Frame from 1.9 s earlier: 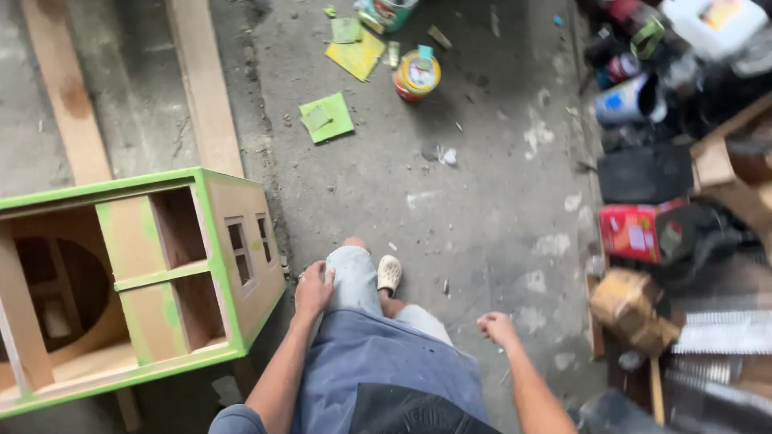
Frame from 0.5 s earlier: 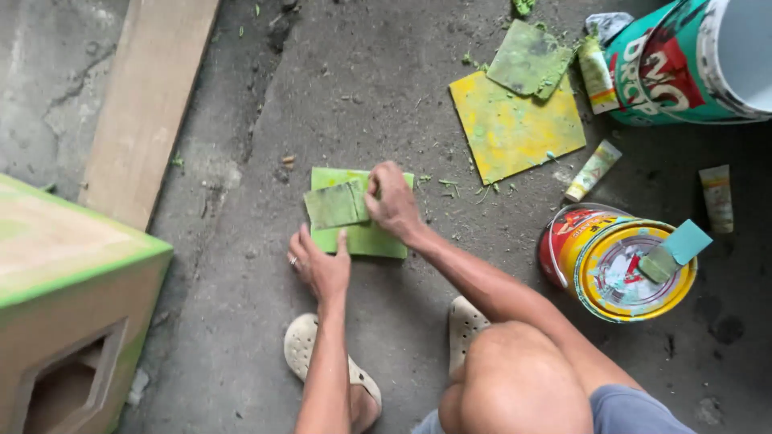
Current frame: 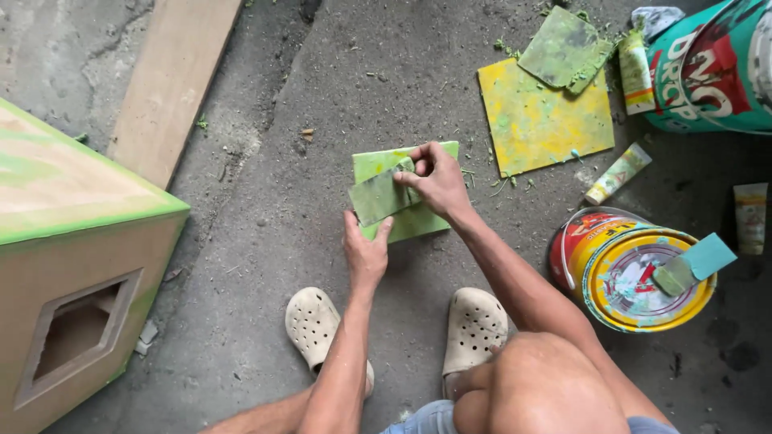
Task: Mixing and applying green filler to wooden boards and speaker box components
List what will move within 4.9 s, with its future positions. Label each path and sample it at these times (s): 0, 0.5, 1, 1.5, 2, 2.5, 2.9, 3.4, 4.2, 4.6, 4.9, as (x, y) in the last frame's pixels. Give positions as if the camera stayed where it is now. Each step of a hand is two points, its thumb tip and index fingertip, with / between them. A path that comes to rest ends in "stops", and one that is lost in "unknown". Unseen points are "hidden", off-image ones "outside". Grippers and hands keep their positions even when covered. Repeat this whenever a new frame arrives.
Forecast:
green square mixing board: (405, 193) (429, 184) (423, 198) (438, 205) (475, 174) (475, 158) (497, 148) (511, 148) (534, 219) (527, 214) (511, 199)
narrow green-stained scraper: (384, 193) (411, 190) (471, 205) (456, 199) (499, 213) (514, 199) (510, 195) (520, 198) (570, 151) (587, 144) (579, 166)
left hand: (391, 223)/(365, 212) (409, 217)/(386, 199) (382, 170)/(401, 200) (396, 179)/(416, 210) (409, 168)/(440, 174) (399, 174)/(424, 160) (423, 178)/(446, 157) (425, 181)/(448, 153) (496, 225)/(493, 233) (481, 231)/(481, 250) (458, 218)/(465, 216)
right hand: (394, 181)/(411, 160) (401, 188)/(427, 166) (464, 223)/(476, 199) (452, 202)/(467, 182) (472, 209)/(494, 204) (509, 192)/(525, 195) (494, 195)/(521, 191) (501, 194)/(526, 187) (560, 135)/(577, 145) (576, 137)/(605, 135) (563, 162)/(596, 156)

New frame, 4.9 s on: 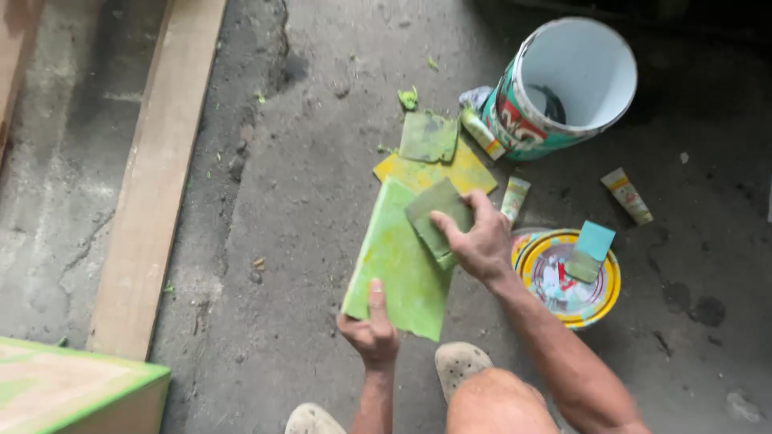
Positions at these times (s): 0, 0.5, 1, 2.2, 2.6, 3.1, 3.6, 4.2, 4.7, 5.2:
green square mixing board: (402, 259) (399, 262) (393, 251) (372, 255) (372, 247) (366, 262) (329, 277) stops
narrow green-stained scraper: (439, 218) (439, 225) (396, 254) (406, 232) (391, 253) (417, 240) (437, 230) (430, 234) (409, 232) (390, 236)
left hand: (374, 288)/(382, 284) (379, 290)/(385, 303) (336, 270)/(357, 246) (324, 287)/(351, 299) (326, 275)/(340, 256) (305, 302)/(329, 294) (412, 280)/(352, 248) (411, 259)/(416, 232) (426, 254)/(428, 267) (399, 254)/(405, 259)
right hand: (437, 217)/(461, 204) (431, 210)/(454, 219) (418, 251)/(408, 242) (411, 252)/(399, 233) (406, 257)/(387, 247) (440, 211)/(436, 193) (439, 228)/(444, 231) (420, 225)/(437, 244) (418, 242)/(418, 231) (420, 211)/(443, 190)

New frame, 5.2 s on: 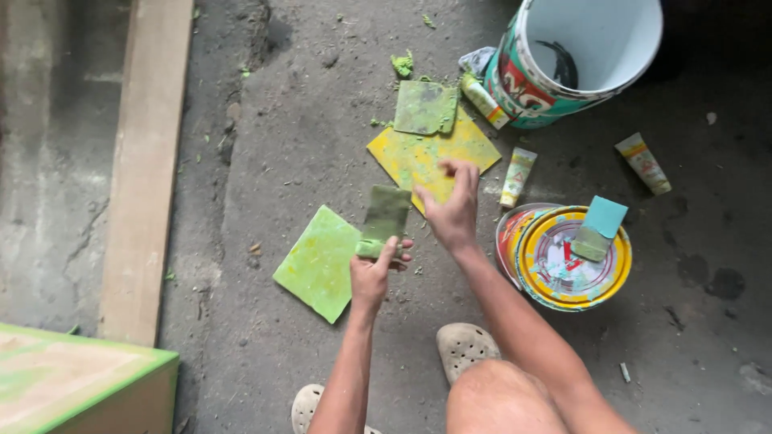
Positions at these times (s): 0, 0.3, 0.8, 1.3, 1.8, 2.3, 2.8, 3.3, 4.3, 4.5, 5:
narrow green-stained scraper: (384, 221) (389, 203) (401, 176) (398, 174) (405, 174) (396, 175) (413, 177) (421, 164) (370, 263) (410, 291) (405, 197)
wide green-crusted scraper: (426, 107) (426, 107) (406, 183) (402, 158) (414, 186) (403, 157) (423, 165) (423, 185) (427, 154) stops
small turquoise-tipped scraper: (600, 229) (600, 229) (600, 229) (600, 229) (600, 229) (600, 229) (600, 229) (600, 229) (600, 229) (600, 229) (637, 243)
left hand: (394, 239)/(401, 244) (388, 211)/(406, 220) (398, 206)/(401, 201) (405, 206)/(401, 203) (405, 206)/(400, 203) (408, 204)/(400, 203) (425, 203)/(396, 180) (424, 203)/(407, 196) (355, 260)/(361, 255) (394, 265)/(393, 268) (387, 201)/(394, 203)
right hand: (415, 192)/(439, 169) (416, 116)/(465, 86) (430, 200)/(406, 177) (407, 177)/(391, 158) (426, 200)/(408, 186) (410, 175)/(391, 158) (448, 182)/(420, 154) (425, 203)/(410, 182) (581, 253)/(621, 246) (566, 246)/(613, 257) (633, 264)/(665, 253)

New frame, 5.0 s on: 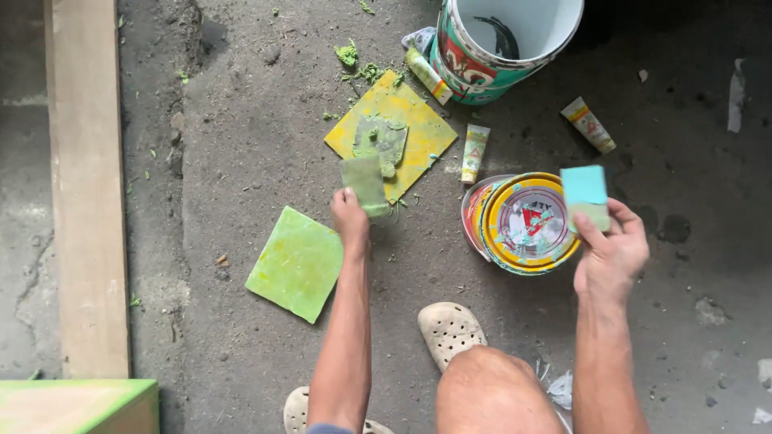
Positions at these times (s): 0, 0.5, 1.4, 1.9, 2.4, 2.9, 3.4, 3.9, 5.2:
narrow green-stained scraper: (364, 186) (229, 317) (273, 284) stops
small turquoise-tipped scraper: (585, 199) (609, 187) (594, 193) (638, 170) (586, 194) (559, 172) (516, 195) hidden hidden
yellow-rimmed can lid: (532, 222) (532, 222) (535, 213) (327, 210) (376, 171) (383, 172) stops
small can of turquoise filler: (521, 223) (521, 223) (521, 217) (503, 207) (503, 207) (506, 212) stops
left hand: (347, 192)/(355, 193) (220, 338)/(226, 326) (539, 206)/(508, 168) (287, 234)/(284, 241) (341, 179)/(337, 185) (472, 182)/(475, 166) (465, 214)/(461, 197) (465, 212)/(461, 196) (436, 219)/(434, 208)
right hand: (584, 219)/(611, 204) (622, 195)/(609, 195) (617, 202)/(614, 192) (662, 175)/(629, 168) (594, 204)/(594, 207) (571, 179)/(570, 181) (520, 201)/(513, 191) (504, 201)/(503, 204) (511, 220)/(509, 216)

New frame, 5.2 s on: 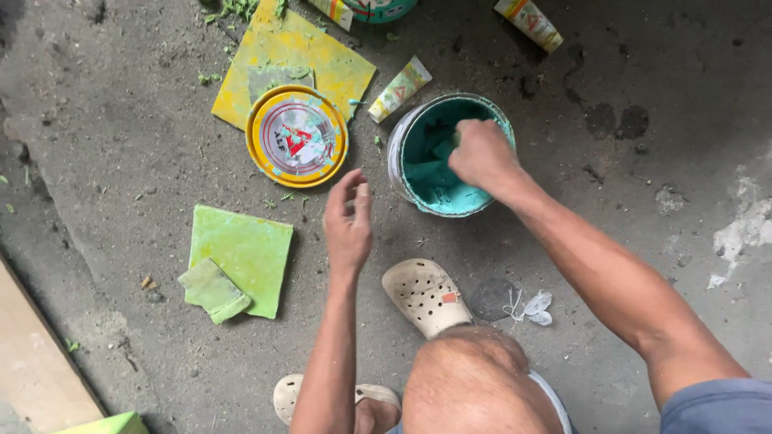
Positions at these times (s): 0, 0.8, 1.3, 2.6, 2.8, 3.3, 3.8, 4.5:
narrow green-stained scraper: (214, 291) (214, 291) (214, 291) (164, 361) (174, 346) (204, 294) (165, 318) (245, 61)
small turquoise-tipped scraper: hidden hidden (433, 154) (240, 269) (261, 245) (281, 241) (310, 211) (485, 152)
left hand: (365, 188)/(362, 172) (405, 172)/(397, 150) (355, 178)/(357, 156) (185, 360)/(134, 384) (198, 345)/(145, 365) (220, 297)/(185, 300) (179, 319)/(145, 324) (266, 103)/(197, 50)
right hand: (456, 159)/(454, 154) (432, 163)/(432, 162) (437, 153)/(436, 136) (257, 292)/(238, 275) (282, 244)/(243, 252) (300, 254)/(279, 246) (322, 233)/(322, 226) (494, 205)/(486, 169)

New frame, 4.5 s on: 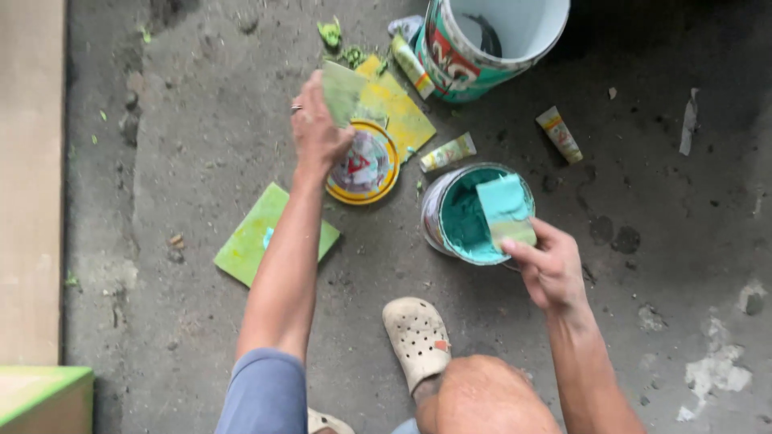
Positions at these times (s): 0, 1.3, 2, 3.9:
narrow green-stained scraper: (341, 94) (363, 103) stops
small turquoise-tipped scraper: (507, 211) (574, 220) (534, 190) (503, 173)
yellow-rimmed can lid: (361, 163) (347, 224) (487, 216) (491, 213)
white tube with orange band: (558, 134) (558, 134) (558, 134) (664, 111)
left hand: (345, 127)/(316, 74) (311, 223)/(307, 213) (463, 193)/(455, 190) (279, 231)/(270, 220)
right hand: (509, 248)/(507, 219) (566, 231)/(571, 221) (527, 210)/(546, 193) (687, 124)/(680, 119)

